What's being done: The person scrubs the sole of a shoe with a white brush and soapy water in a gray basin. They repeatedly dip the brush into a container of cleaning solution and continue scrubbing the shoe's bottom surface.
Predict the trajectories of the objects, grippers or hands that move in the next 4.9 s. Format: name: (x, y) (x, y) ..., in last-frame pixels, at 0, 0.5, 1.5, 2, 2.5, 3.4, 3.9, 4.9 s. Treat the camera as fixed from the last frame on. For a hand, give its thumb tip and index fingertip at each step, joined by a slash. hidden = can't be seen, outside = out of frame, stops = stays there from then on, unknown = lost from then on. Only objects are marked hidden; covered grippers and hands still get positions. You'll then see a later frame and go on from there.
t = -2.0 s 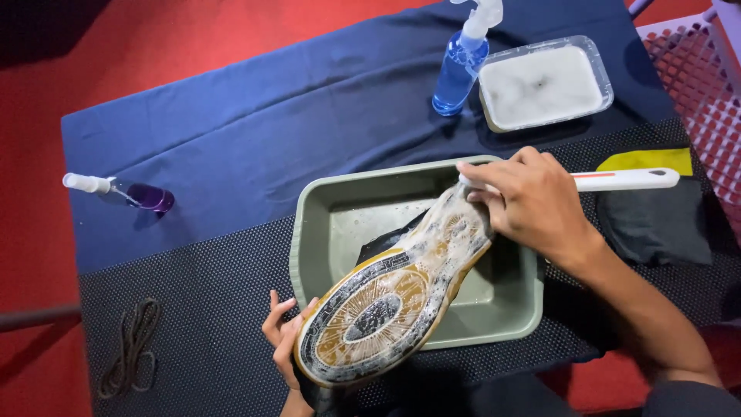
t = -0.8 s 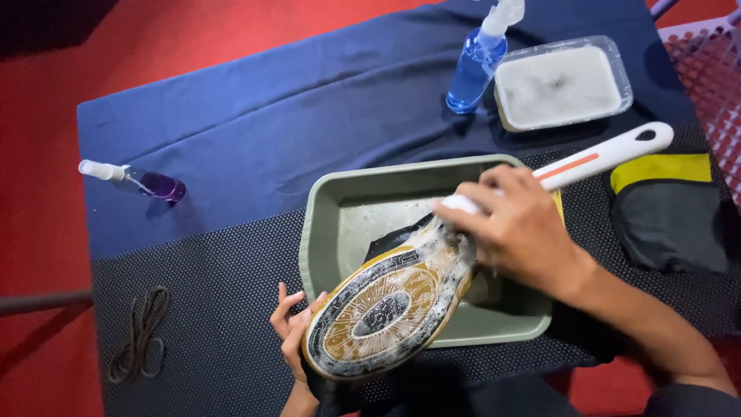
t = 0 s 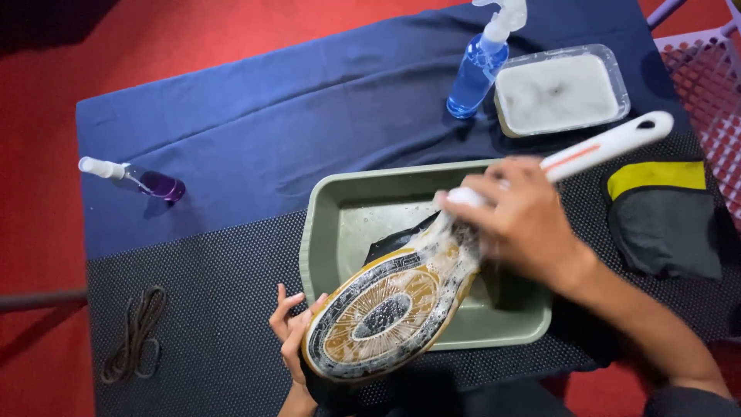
white brush with orange stripe: (558, 166) (554, 168) (536, 219) (531, 236) (521, 240) (519, 243) (502, 225) (459, 256)
left hand: (337, 323)/(305, 318) (336, 322)/(307, 317) (331, 324)/(306, 322) (330, 326)/(308, 317) (336, 322)/(309, 316) (334, 330)/(308, 316) (334, 332)/(308, 316) (346, 362)/(312, 321)
right hand: (472, 215)/(441, 197) (482, 207)/(456, 201) (476, 287)/(448, 285) (469, 301)/(453, 305) (464, 310)/(452, 311) (482, 327)/(438, 297) (464, 300)/(426, 279) (407, 352)/(397, 354)

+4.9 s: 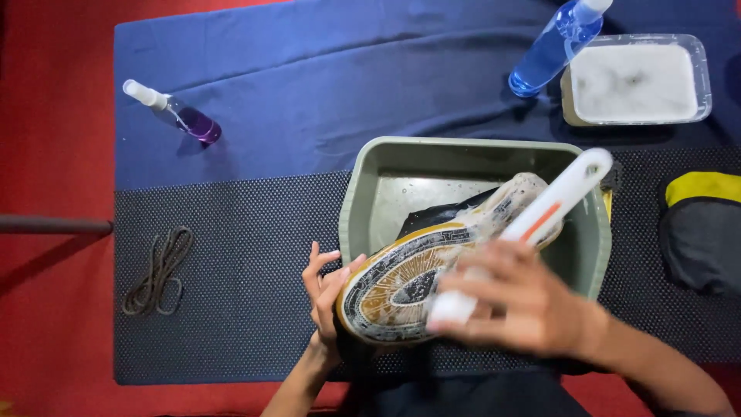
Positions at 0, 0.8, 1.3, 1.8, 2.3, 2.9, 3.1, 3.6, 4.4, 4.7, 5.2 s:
white brush with orange stripe: (521, 237) (479, 221) (462, 213) (462, 205) (467, 199) (479, 186) (490, 185) (499, 231) (520, 249) (521, 259) (517, 242)
left hand: (381, 327)/(350, 280) (363, 315)/(346, 277) (366, 324)/(347, 277) (374, 333)/(347, 277) (381, 332)/(347, 278) (387, 339)/(348, 276) (389, 339)/(348, 273) (385, 334)/(348, 276) (388, 336)/(349, 277) (383, 338)/(350, 275) (391, 334)/(349, 274)
right hand: (449, 326)/(439, 327) (426, 300)/(398, 314) (399, 311)/(382, 310) (394, 306)/(385, 302) (402, 286)/(390, 281) (400, 286)/(391, 277) (421, 270)/(401, 262) (446, 331)/(425, 328) (466, 316)/(436, 337) (449, 340)/(436, 350) (437, 321)/(417, 327)

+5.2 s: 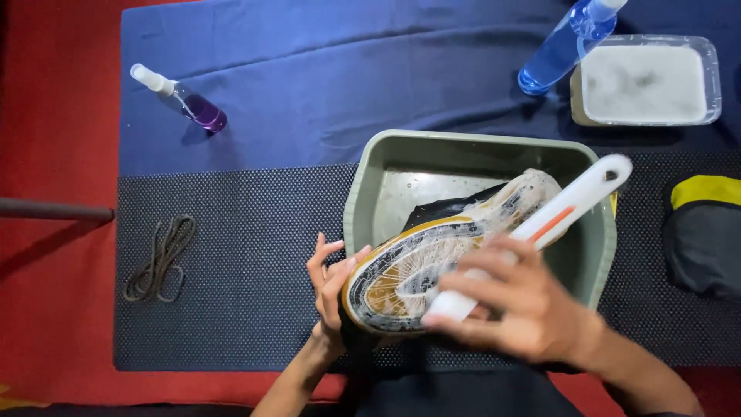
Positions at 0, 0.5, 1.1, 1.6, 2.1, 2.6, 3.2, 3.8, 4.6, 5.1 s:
white brush with orange stripe: (528, 239) (537, 225) (478, 218) (448, 196) (469, 181) (475, 199) (559, 189) (446, 212) (414, 240) (447, 224)
left hand: (397, 329)/(355, 268) (390, 328)/(357, 266) (376, 312)/(356, 270) (398, 329)/(354, 268) (403, 333)/(354, 268) (391, 326)/(357, 270) (402, 337)/(357, 270) (363, 290)/(354, 272) (368, 296)/(355, 269) (358, 292)/(354, 270)
right hand: (445, 316)/(425, 322) (444, 297)/(433, 297) (397, 314)/(383, 309) (372, 291)/(365, 294) (405, 257)/(376, 259) (399, 273)/(371, 272) (500, 227)/(462, 221) (373, 293)/(351, 293) (348, 347)/(334, 351) (369, 340)/(352, 318)

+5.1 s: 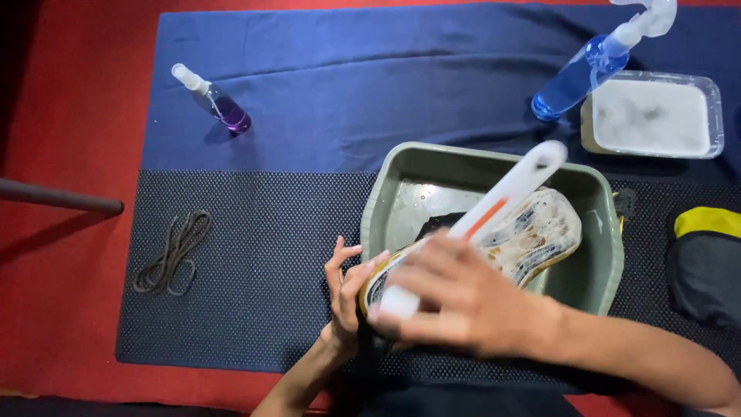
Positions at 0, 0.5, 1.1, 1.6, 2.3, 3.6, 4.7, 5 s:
white brush with orange stripe: (472, 229) (508, 191) (479, 214) (507, 210) (487, 216) (510, 224) (580, 243) (585, 254)
left hand: (374, 293)/(372, 272) (415, 338)/(374, 270) (406, 315)/(377, 271) (393, 308)/(376, 272) (396, 308)/(375, 272) (399, 316)/(374, 270) (406, 333)/(379, 270) (419, 332)/(380, 272)
right hand: (392, 334)/(375, 313) (441, 257)/(410, 251) (411, 280)/(387, 294) (440, 273)/(408, 281) (415, 290)/(397, 294) (422, 294)/(411, 299) (487, 302)/(474, 294) (507, 307)/(477, 310)

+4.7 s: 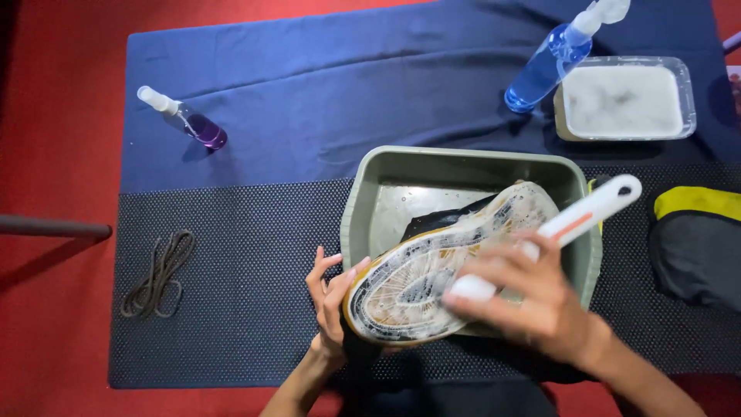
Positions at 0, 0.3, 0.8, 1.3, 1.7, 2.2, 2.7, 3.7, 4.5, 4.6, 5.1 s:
white brush with orange stripe: (545, 237) (552, 247) (569, 213) (563, 206) (528, 189) (488, 203) (429, 231) (484, 190) (505, 205) (481, 220) (483, 222)
left hand: (386, 340)/(355, 279) (399, 338)/(357, 280) (393, 336)/(356, 279) (392, 336)/(358, 280) (402, 349)/(357, 279) (403, 346)/(354, 281) (354, 313)/(353, 280) (398, 339)/(355, 281) (385, 325)/(355, 281) (398, 344)/(357, 283) (403, 346)/(358, 284)
right hand: (461, 303)/(447, 296) (481, 306)/(452, 312) (519, 277)/(480, 253) (529, 255)/(476, 239) (483, 238)/(434, 229) (424, 289)/(397, 275) (368, 348)/(351, 329) (449, 255)/(386, 250) (432, 274)/(402, 259) (400, 295)/(376, 286) (417, 292)/(385, 284)

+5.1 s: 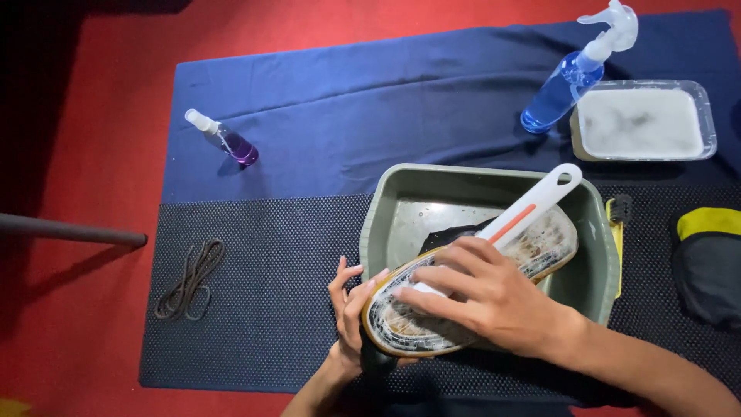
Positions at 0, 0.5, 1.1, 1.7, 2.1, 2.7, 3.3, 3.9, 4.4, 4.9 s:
white brush with orange stripe: (496, 234) (500, 258) (506, 252) (514, 231) (505, 237) (488, 218) (507, 210) (543, 224) (580, 227) (584, 264)
left hand: (417, 353)/(376, 291) (411, 354)/(377, 290) (417, 353)/(378, 290) (417, 354)/(377, 289) (418, 354)/(375, 289) (413, 351)/(373, 288) (415, 350)/(373, 288) (408, 351)/(375, 287) (412, 344)/(376, 287) (405, 342)/(377, 287)
right hand: (431, 298)/(402, 290) (424, 321)/(414, 311) (429, 320)/(419, 313) (430, 300)/(428, 285) (433, 312)/(423, 302) (416, 298)/(402, 284) (457, 257)/(425, 251) (473, 285)/(453, 265) (534, 292)/(500, 266) (502, 329)/(491, 316)

